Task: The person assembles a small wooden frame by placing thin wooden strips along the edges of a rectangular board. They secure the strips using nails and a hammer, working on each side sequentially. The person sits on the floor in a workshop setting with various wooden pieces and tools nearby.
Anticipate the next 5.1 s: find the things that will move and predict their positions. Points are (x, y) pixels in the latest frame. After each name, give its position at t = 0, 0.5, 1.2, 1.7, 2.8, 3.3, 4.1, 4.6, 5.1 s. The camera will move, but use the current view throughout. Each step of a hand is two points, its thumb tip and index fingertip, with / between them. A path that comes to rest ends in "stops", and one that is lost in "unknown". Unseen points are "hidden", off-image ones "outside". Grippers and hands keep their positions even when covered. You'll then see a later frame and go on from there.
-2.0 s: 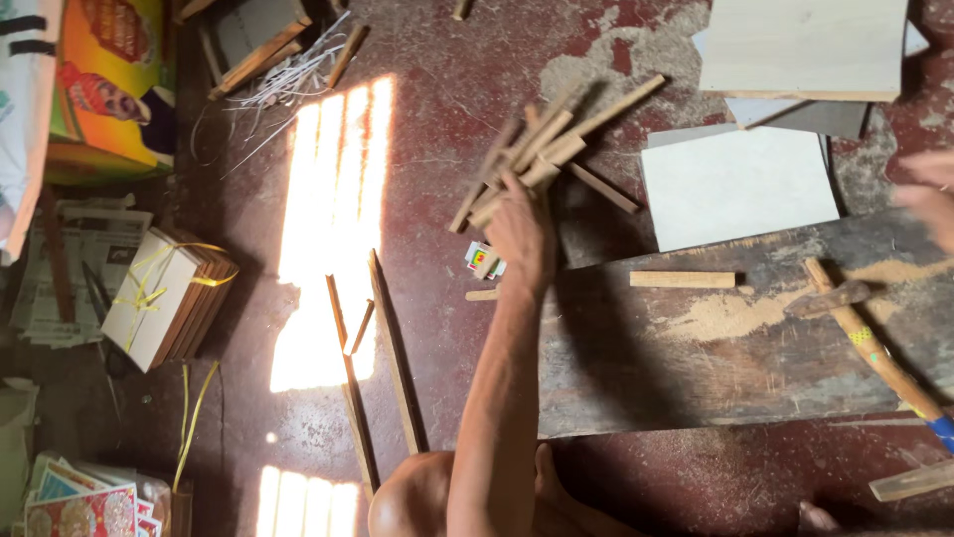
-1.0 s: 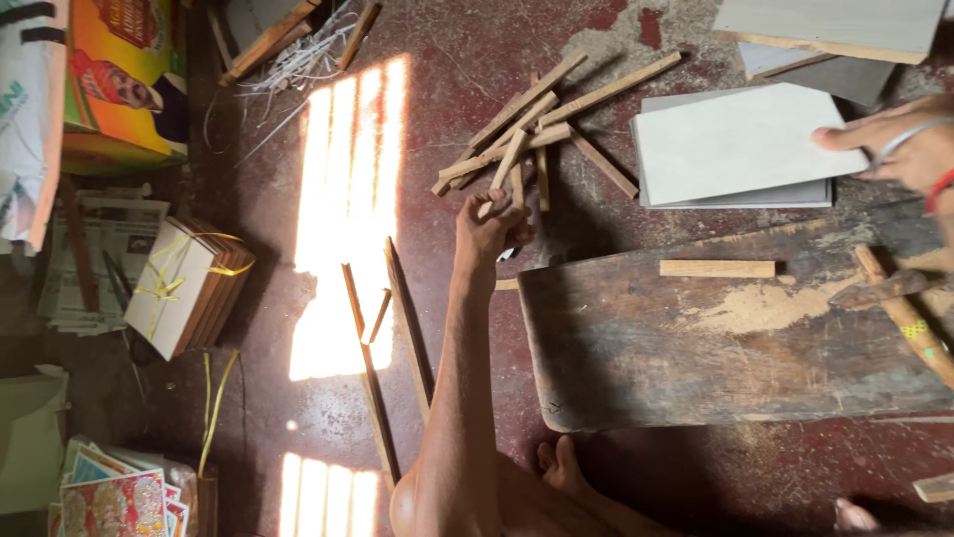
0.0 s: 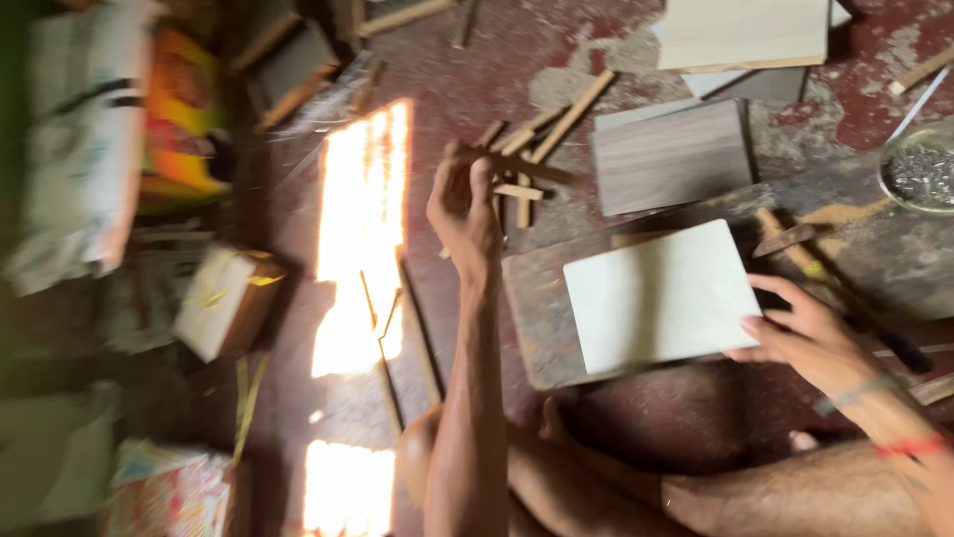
white rectangular board: (663, 295) (599, 271) (599, 271) (599, 271) (533, 265) (549, 263) (590, 262) (598, 270) (597, 273)
dark brown wooden strip: (519, 166) (610, 393) (671, 385) (670, 348) (618, 341) stops
left hand: (484, 165)/(485, 157) (528, 365)/(536, 371) (588, 382)/(574, 368) (551, 341)/(525, 325) (491, 352)/(480, 328) (509, 354)/(496, 331) (527, 331)/(523, 317) (537, 336)/(530, 323) (536, 332)/(530, 320)
right hand: (749, 321)/(747, 282) (704, 396)/(695, 351) (768, 351)/(759, 330) (727, 307)/(721, 283) (677, 297)/(677, 285) (692, 296)/(694, 281) (692, 278)/(687, 266) (690, 283)/(687, 272) (691, 283)/(687, 275)

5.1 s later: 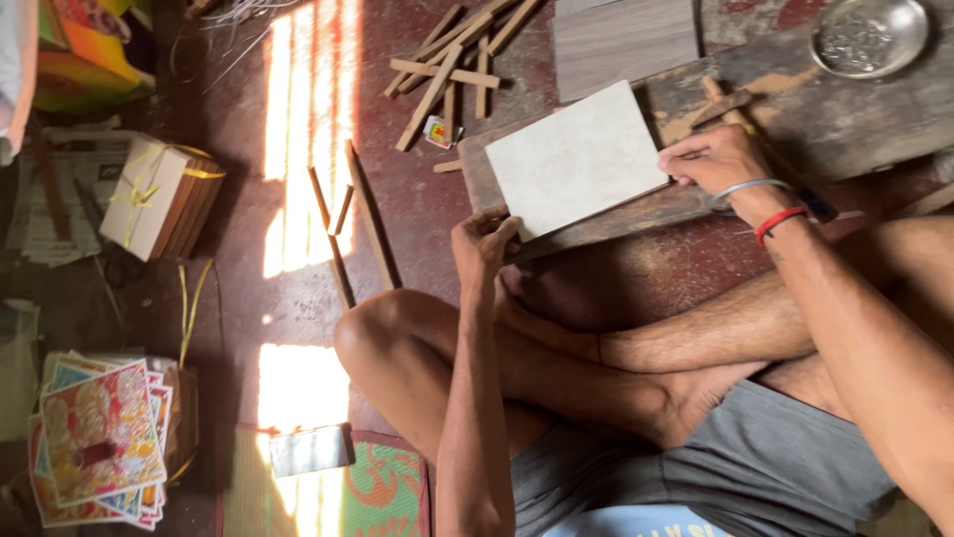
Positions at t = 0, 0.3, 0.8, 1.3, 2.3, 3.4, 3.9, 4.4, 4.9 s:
left hand: (515, 217)/(510, 208) (513, 217)/(508, 208) (511, 218)/(504, 208) (511, 218)/(504, 208) (509, 216)/(503, 204) (505, 211)/(500, 201) (491, 215)/(486, 205) (509, 260)/(504, 244) (649, 338)/(648, 321)
right hand: (667, 166)/(664, 159) (666, 168)/(664, 161) (664, 168)/(664, 159) (665, 167)/(662, 160) (893, 44)/(885, 55) (891, 30)/(888, 42) (951, 24)/(921, 37) (915, 61)/(909, 58) (659, 330)/(657, 308)

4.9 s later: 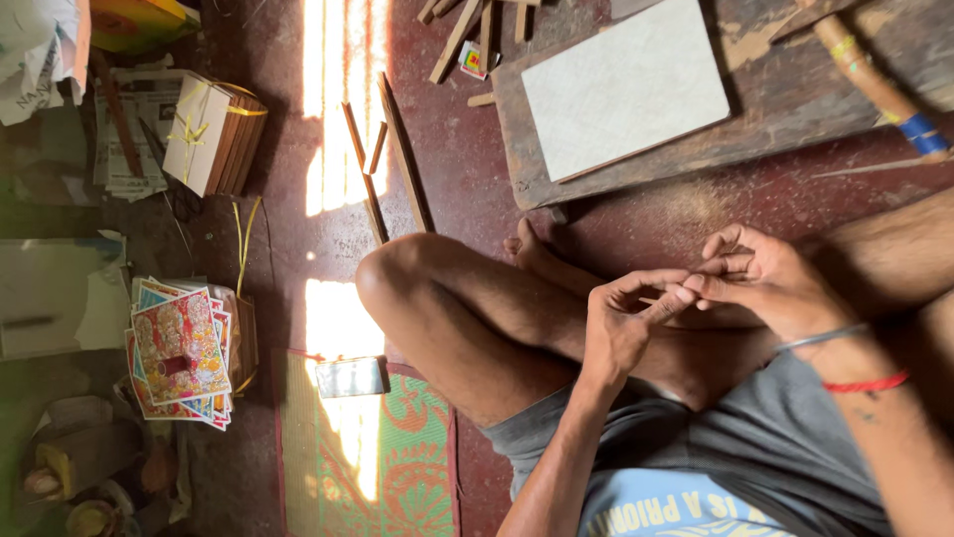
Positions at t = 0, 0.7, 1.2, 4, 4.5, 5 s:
left hand: (687, 291)/(688, 272) (602, 219)/(607, 215) (565, 226)/(560, 211) (386, 222)/(388, 217) (385, 222)/(389, 217) (380, 228)/(386, 222)
right hand: (699, 281)/(700, 257) (723, 208)/(714, 190) (852, 147)/(849, 137) unknown

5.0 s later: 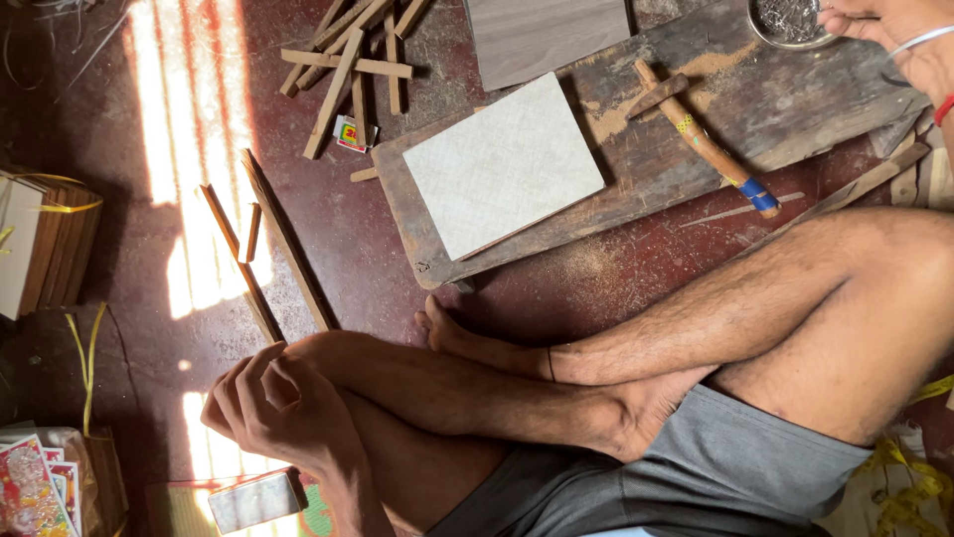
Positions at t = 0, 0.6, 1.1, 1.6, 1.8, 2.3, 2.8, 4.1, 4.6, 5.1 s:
left hand: (280, 365)/(286, 358) (285, 361)/(286, 354) (289, 362)/(286, 354) (547, 355)/(537, 340) (570, 352)/(571, 336) (634, 363)/(629, 343) (569, 336)/(570, 334) (460, 285)/(463, 283) stops
right hand: (838, 1)/(831, 8) outside/(818, 3) outside (681, 195)/(678, 187) (687, 196)/(686, 185) (645, 347)/(631, 320) (633, 302)/(627, 284) (611, 186)/(611, 178) stops

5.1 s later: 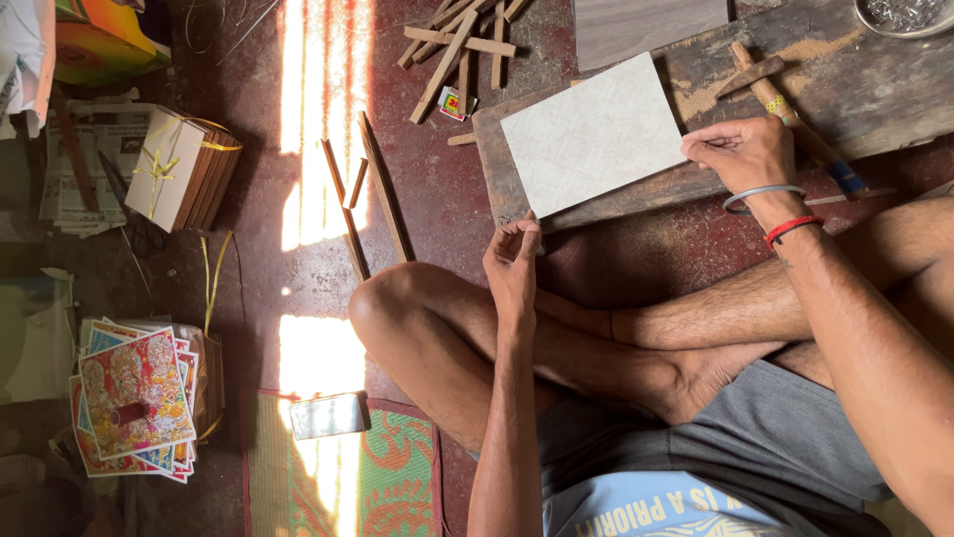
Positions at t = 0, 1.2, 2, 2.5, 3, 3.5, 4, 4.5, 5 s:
white rectangular board: (593, 136) (592, 138) (587, 138) (590, 130) (579, 146) (570, 150) (584, 142) stops
left hand: (533, 225)/(535, 227) (534, 227)/(535, 230) (648, 173)/(655, 161) (653, 173)/(658, 157) (647, 168)/(648, 167) (642, 162)/(647, 162) (656, 161)/(664, 153) (658, 163)/(656, 160) (655, 164)/(652, 159)
right hand: (688, 146)/(691, 139) (686, 148)/(687, 140) (686, 150)/(685, 142) (691, 166)/(684, 142) (687, 170)/(681, 158) (681, 171)/(677, 156) (694, 176)/(687, 156) (697, 169)/(695, 149) (669, 171)/(664, 149)

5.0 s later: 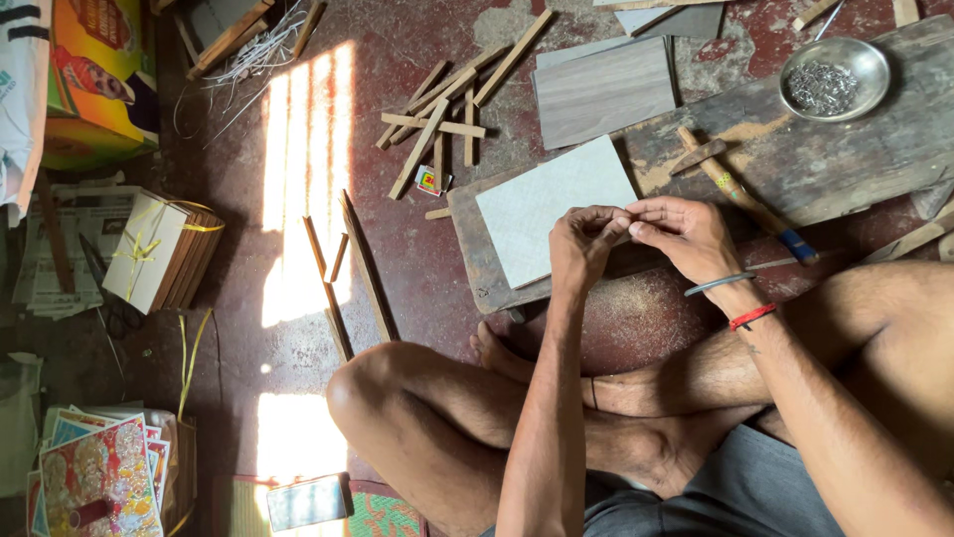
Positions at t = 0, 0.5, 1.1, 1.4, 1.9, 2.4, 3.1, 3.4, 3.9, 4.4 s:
hammer with blue-taped wooden handle: (739, 195) (739, 195) (739, 195) (739, 195) (739, 195) (739, 195) (718, 179) (717, 181) (707, 193) (694, 204)
left hand: (621, 223)/(619, 218) (621, 230)/(618, 222) (628, 233)/(623, 230) (624, 231)/(614, 223) (631, 227)/(621, 217) (636, 228)/(626, 219) (636, 227)/(627, 218) (639, 230)/(633, 220) (637, 224)/(628, 215) (639, 220)/(630, 212)
right hand: (634, 231)/(628, 210) (637, 228)/(645, 203) (643, 237)/(653, 201) (669, 228)/(667, 201) (655, 228)/(649, 209) (655, 226)/(649, 211) (721, 190)/(726, 171) (722, 193)/(730, 171) (709, 194)/(720, 158) (688, 218)/(717, 152)

